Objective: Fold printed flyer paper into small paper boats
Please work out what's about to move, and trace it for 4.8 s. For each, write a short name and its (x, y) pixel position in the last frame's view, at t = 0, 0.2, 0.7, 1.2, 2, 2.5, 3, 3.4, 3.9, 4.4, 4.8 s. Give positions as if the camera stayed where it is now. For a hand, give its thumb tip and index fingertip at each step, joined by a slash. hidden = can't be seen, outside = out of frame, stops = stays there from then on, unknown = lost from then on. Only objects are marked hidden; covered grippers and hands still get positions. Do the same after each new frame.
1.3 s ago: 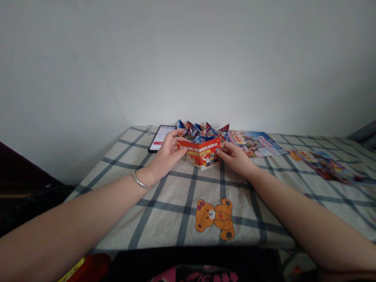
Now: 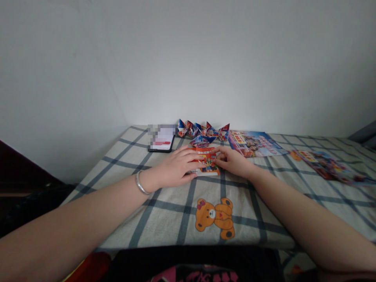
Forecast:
left hand: (197, 175)/(207, 168) (196, 175)/(206, 169) (196, 173)/(201, 160) (198, 171)/(200, 159) (199, 183)/(202, 162) (202, 182)/(203, 161) (201, 177)/(203, 167) (198, 178)/(203, 179) (199, 181)/(204, 181) (194, 173)/(200, 175) (194, 175)/(200, 176)
right hand: (213, 161)/(209, 156) (217, 160)/(211, 161) (214, 169)/(206, 169) (213, 175)/(210, 180) (207, 169)/(205, 170) (206, 168)/(205, 167) (206, 165)/(204, 165) (206, 164)/(206, 165) (208, 174)/(205, 168) (209, 166)/(204, 162) (209, 166)/(205, 162)

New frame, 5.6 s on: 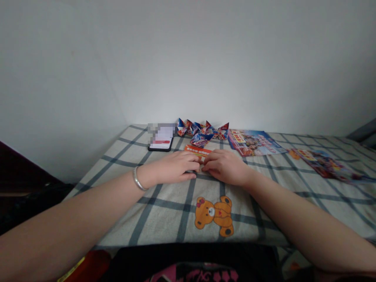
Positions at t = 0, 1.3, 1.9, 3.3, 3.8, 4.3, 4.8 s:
red printed flyer paper: (200, 156) (203, 158) (202, 159) (202, 158) (201, 158) (206, 168) (206, 171)
blue printed paper boat: (201, 139) (201, 139) (201, 139) (201, 139) (201, 139) (201, 139) (211, 141)
left hand: (195, 177)/(196, 174) (194, 177)/(197, 176) (196, 173)/(198, 176) (195, 177)/(201, 169) (191, 169)/(198, 168) (188, 167)/(198, 168) (187, 167)/(198, 169)
right hand: (206, 170)/(203, 173) (224, 160)/(223, 162) (215, 159)/(213, 148) (213, 161)/(207, 156) (214, 160)/(208, 154) (215, 157)/(210, 155) (211, 161)/(200, 157)

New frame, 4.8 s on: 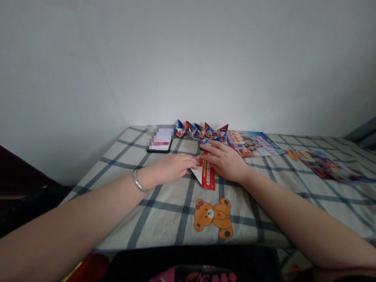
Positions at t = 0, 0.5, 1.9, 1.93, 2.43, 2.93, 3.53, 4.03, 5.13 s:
red printed flyer paper: (205, 172) (204, 170) (203, 164) (203, 164) (199, 162) (201, 162) (201, 163) (201, 163) (204, 166)
blue printed paper boat: (210, 143) (211, 143) (233, 143) (233, 143) (240, 144) stops
left hand: (186, 169)/(197, 170) (188, 165)/(198, 167) (196, 171)/(201, 162) (195, 170)/(200, 162) (188, 163)/(198, 161) (195, 171)/(198, 158) (195, 170)/(197, 160) (195, 169)/(195, 166) (195, 173)/(196, 171)
right hand: (210, 162)/(200, 158) (219, 147)/(214, 144) (235, 144)/(236, 145) (234, 144)/(235, 145) (211, 169)/(206, 161) (212, 170)/(206, 161) (211, 171)/(206, 166) (208, 173)/(204, 166) (213, 172)/(213, 173)

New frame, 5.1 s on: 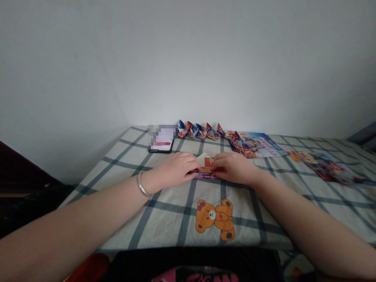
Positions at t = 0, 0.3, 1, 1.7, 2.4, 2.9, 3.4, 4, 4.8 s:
left hand: (197, 174)/(198, 172) (197, 173)/(197, 172) (196, 165)/(197, 165) (196, 163)/(199, 160) (198, 164)/(202, 164) (197, 169)/(204, 169) (198, 168)/(200, 166) (197, 170)/(201, 166) (194, 169)/(195, 167)
right hand: (215, 173)/(215, 174) (217, 174)/(223, 173) (208, 166)/(209, 165) (208, 163)/(209, 163) (207, 162)/(210, 161) (208, 160)/(209, 157) (210, 163)/(205, 165) (218, 161)/(214, 165) (232, 157)/(228, 161)

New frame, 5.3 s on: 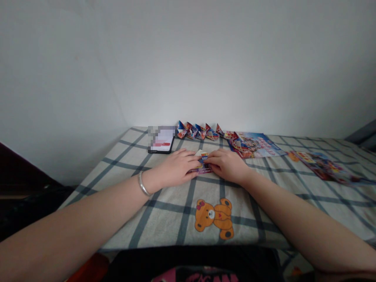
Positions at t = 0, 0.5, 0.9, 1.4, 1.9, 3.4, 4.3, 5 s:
red printed flyer paper: (203, 163) (201, 163) (201, 163) (202, 164) (203, 164) (201, 158) (204, 153) (206, 156)
left hand: (198, 174)/(200, 168) (195, 171)/(196, 166) (189, 167)/(183, 170) (186, 165)/(180, 170) (190, 165)/(183, 166) (192, 162)/(194, 140) (190, 155)/(193, 151) (195, 167)/(200, 162)
right hand: (210, 165)/(204, 164) (211, 165)/(203, 166) (218, 164)/(213, 166) (224, 163)/(223, 166) (221, 161)/(226, 163) (217, 158)/(219, 153) (217, 152)/(217, 154) (221, 156)/(218, 156)

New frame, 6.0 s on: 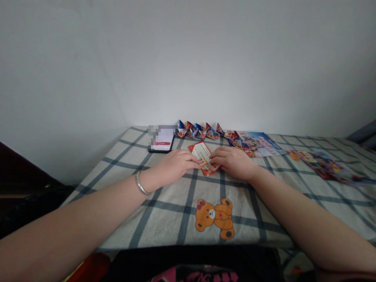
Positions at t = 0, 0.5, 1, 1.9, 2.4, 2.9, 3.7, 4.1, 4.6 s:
red printed flyer paper: (204, 158) (206, 160) (207, 162) stops
left hand: (191, 167)/(201, 169) (195, 173)/(204, 173) (194, 173)/(204, 174) (198, 176)/(200, 173) (197, 174)/(198, 174) (197, 171)/(195, 168) (198, 168)/(194, 167) (196, 168)/(196, 162) (197, 169)/(201, 170)
right hand: (217, 162)/(210, 165) (212, 169)/(212, 171) (215, 165)/(209, 166) (214, 172)/(212, 169) (209, 174)/(209, 173) (211, 168)/(215, 168) (211, 164)/(211, 165) stops

